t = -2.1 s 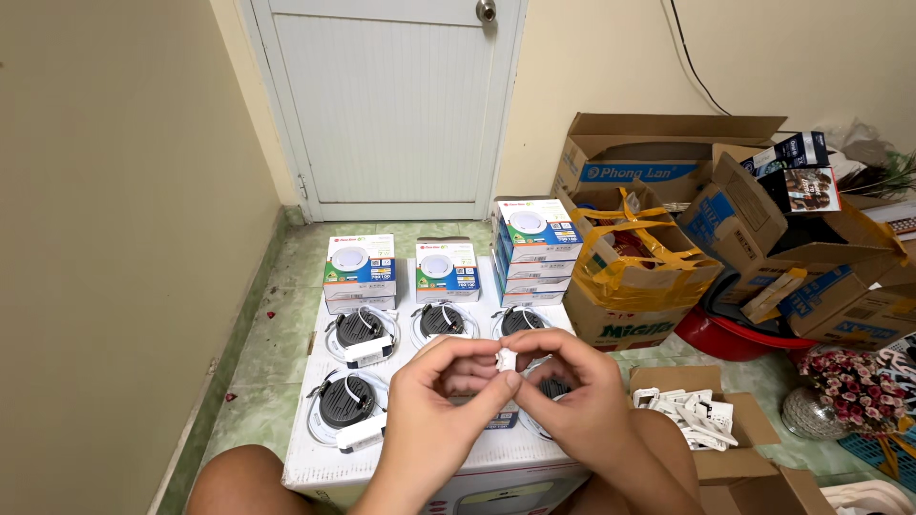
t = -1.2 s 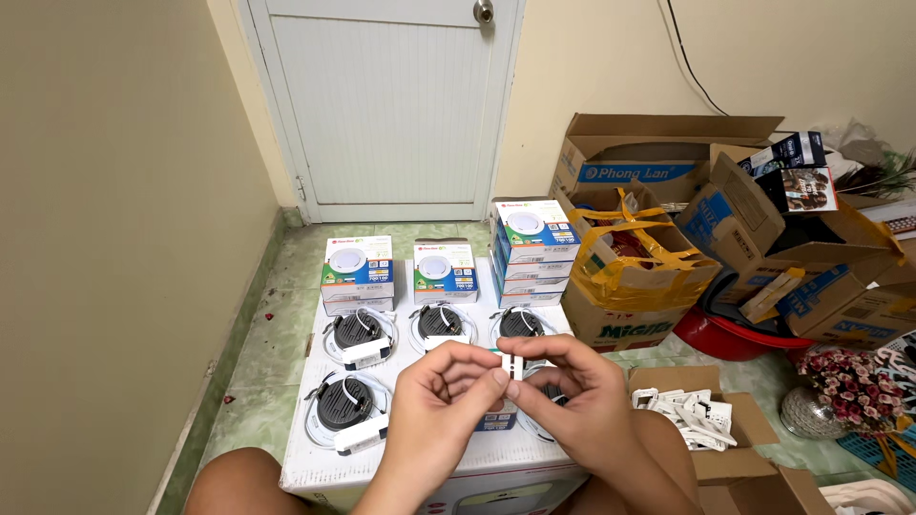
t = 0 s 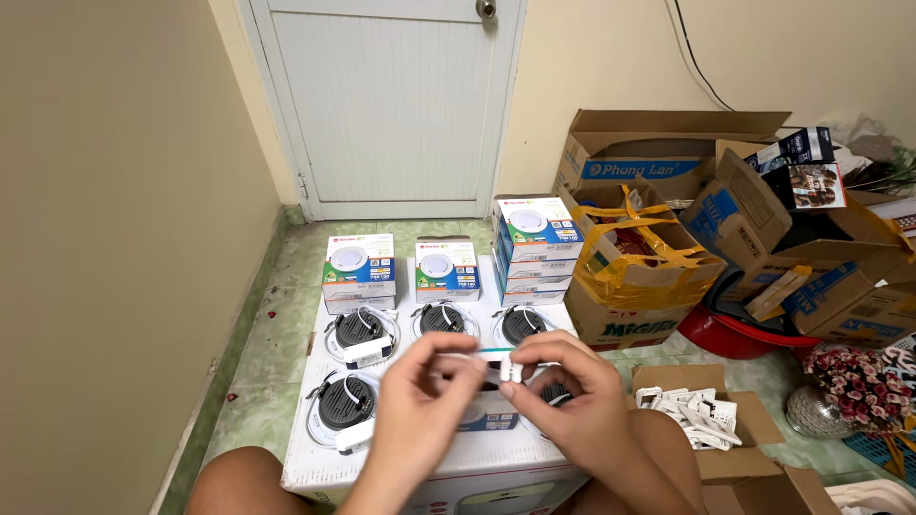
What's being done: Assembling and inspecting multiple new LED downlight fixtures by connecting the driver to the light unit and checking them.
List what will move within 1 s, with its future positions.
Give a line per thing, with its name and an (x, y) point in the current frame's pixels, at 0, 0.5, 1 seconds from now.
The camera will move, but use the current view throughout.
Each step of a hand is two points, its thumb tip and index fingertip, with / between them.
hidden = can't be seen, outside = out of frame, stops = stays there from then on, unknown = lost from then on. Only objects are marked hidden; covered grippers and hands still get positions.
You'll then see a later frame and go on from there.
small white wire connector: (511, 370) (512, 393) hidden
white and blue downlight box: (490, 399) (478, 373) (473, 379)
left hand: (481, 363)/(477, 351) (454, 380)/(461, 361) (425, 418)/(455, 390)
right hand: (506, 384)/(512, 360) (510, 404)/(508, 383) (533, 400)/(522, 379)

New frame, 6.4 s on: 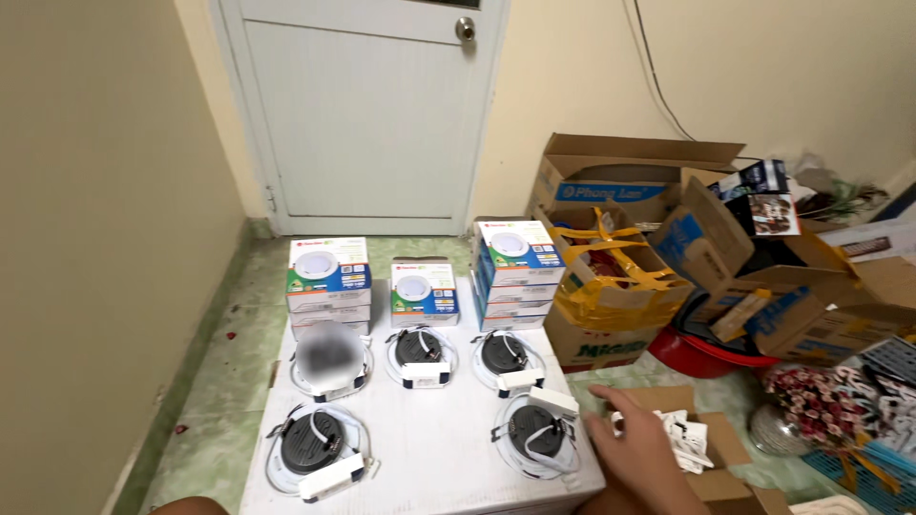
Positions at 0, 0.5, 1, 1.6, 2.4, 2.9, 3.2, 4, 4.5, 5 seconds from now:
round white LED downlight: (535, 435) (535, 435) (512, 454) (510, 455) (443, 483) (458, 492) outside outside outside (482, 412)
white LED driver with wire: (554, 402) (550, 405) (532, 397) (588, 387) (554, 430) (556, 469) stops
right hand: (586, 411)/(585, 386) (548, 411)/(553, 398) (528, 404)/(535, 382) (575, 395)/(591, 382) (546, 430)/(548, 422) (546, 474)/(537, 467) outside/(490, 409) outside/(515, 490) outside/(524, 490) (523, 431)/(534, 401)

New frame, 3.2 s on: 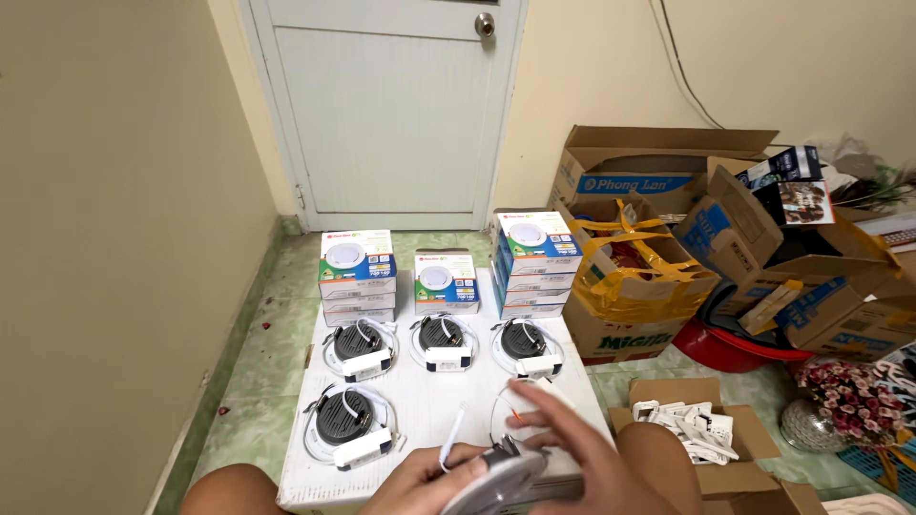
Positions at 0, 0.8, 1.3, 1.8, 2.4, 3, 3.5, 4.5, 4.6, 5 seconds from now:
round white LED downlight: (495, 482) (509, 492) (498, 492) (503, 382) (524, 334) (526, 339) (517, 339) (505, 330) (510, 327) (527, 355)
left hand: (484, 463)/(504, 463) (497, 487)/(501, 501) (487, 426)/(510, 466) (464, 403)/(456, 353) (457, 355)/(462, 304) (468, 361)/(464, 307) (471, 375)/(461, 325) (462, 349)/(449, 350) (466, 351)/(459, 331) (468, 370)/(463, 332)
right hand: (520, 499)/(511, 379) (554, 474)/(534, 449) (538, 485)/(543, 455) (542, 400)/(552, 374) (567, 360)/(589, 342) (572, 357)/(588, 326) (576, 340)/(562, 296) (550, 351)/(541, 341) (550, 356)/(546, 314) (558, 369)/(569, 324)

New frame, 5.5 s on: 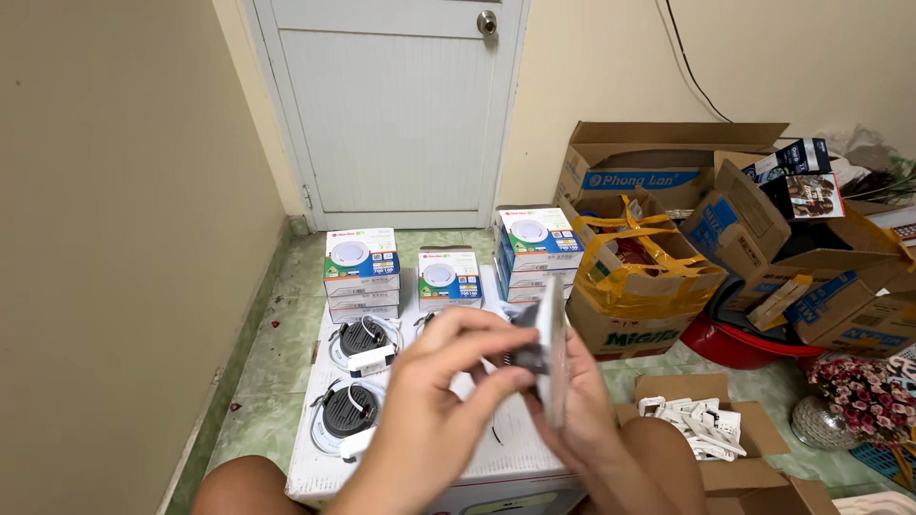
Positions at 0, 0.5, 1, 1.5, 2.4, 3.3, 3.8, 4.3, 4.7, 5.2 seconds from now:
round white LED downlight: (547, 352) (561, 363) (534, 348) (505, 374) (518, 359) (506, 362) (524, 342) (536, 363) (512, 332) (519, 339)
left hand: (525, 369)/(534, 332) (544, 378)/(559, 347) (467, 354)/(477, 323) (483, 364)/(491, 344) (473, 400)/(486, 354) (513, 409)/(483, 351) (502, 378)/(472, 309) (490, 375)/(490, 345) (499, 373)/(469, 304) (472, 346)/(476, 312)
right hand: (522, 365)/(529, 314) (539, 361)/(546, 315) (555, 365)/(577, 321) (559, 386)/(548, 350) (568, 376)/(572, 338) (553, 391)/(555, 371) (567, 358)/(569, 318) (575, 350)/(574, 336) (551, 378)/(570, 289) (566, 326)/(555, 325)

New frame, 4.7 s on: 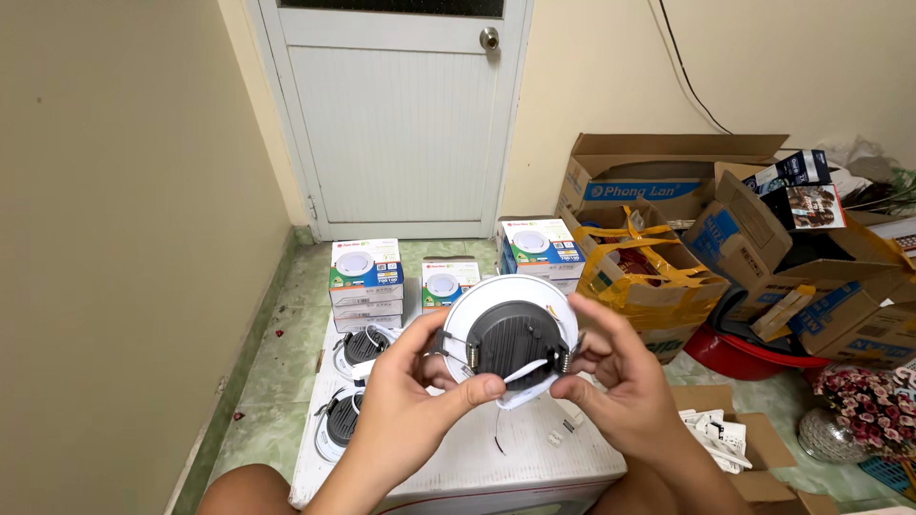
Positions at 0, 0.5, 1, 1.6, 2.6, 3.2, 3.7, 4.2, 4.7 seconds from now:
round white LED downlight: (511, 340) (518, 348) (511, 350) (503, 339) (560, 358) (529, 350) (507, 387) (538, 365) (471, 423)
left hand: (499, 381)/(469, 313) (472, 354)/(477, 320) (471, 357)/(463, 336) (466, 368)/(456, 336) (550, 405)/(542, 391) (481, 374)/(470, 364) (514, 395)/(516, 386) (497, 394)/(481, 384) (449, 437)/(438, 422)
right hand: (549, 386)/(568, 298) (565, 335)/(555, 334) (556, 337)/(545, 338) (552, 355)/(540, 349) (563, 387)/(534, 377) (583, 372)/(564, 377) (503, 429)/(524, 404) (592, 373)/(569, 379) (507, 427)/(497, 434)

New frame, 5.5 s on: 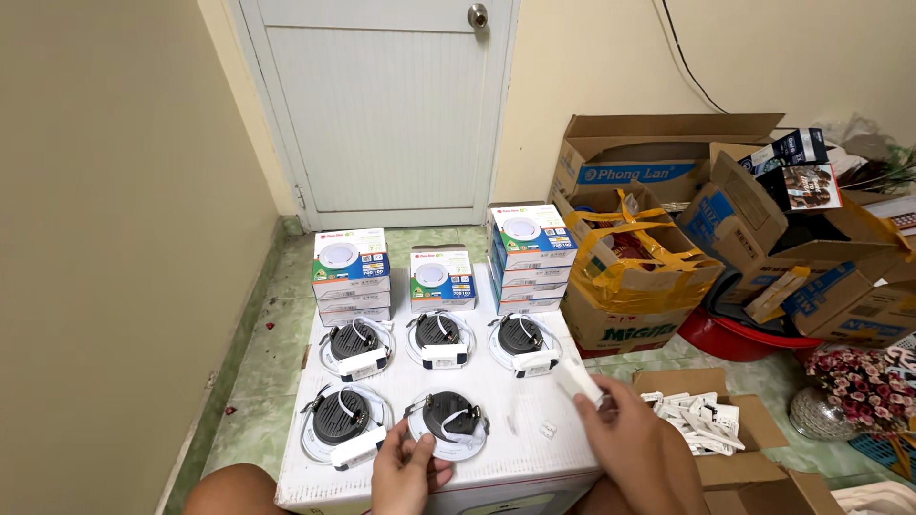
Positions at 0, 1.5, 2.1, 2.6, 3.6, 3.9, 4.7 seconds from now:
white LED driver with wire: (578, 383) (513, 409) (508, 390) (511, 385) (522, 391) (518, 403) (502, 397)
left hand: (429, 434)/(406, 420) (497, 385)/(515, 371) (493, 368)/(498, 348) (504, 377)/(497, 334) (501, 376)/(498, 339) (505, 382)/(509, 333) (507, 381)/(496, 328)
right hand: (579, 398)/(585, 379) (553, 378)/(490, 386) (497, 410)/(530, 382) (503, 411)/(520, 372) (548, 383)/(506, 382) (544, 388)/(506, 374) (523, 403)/(504, 386)

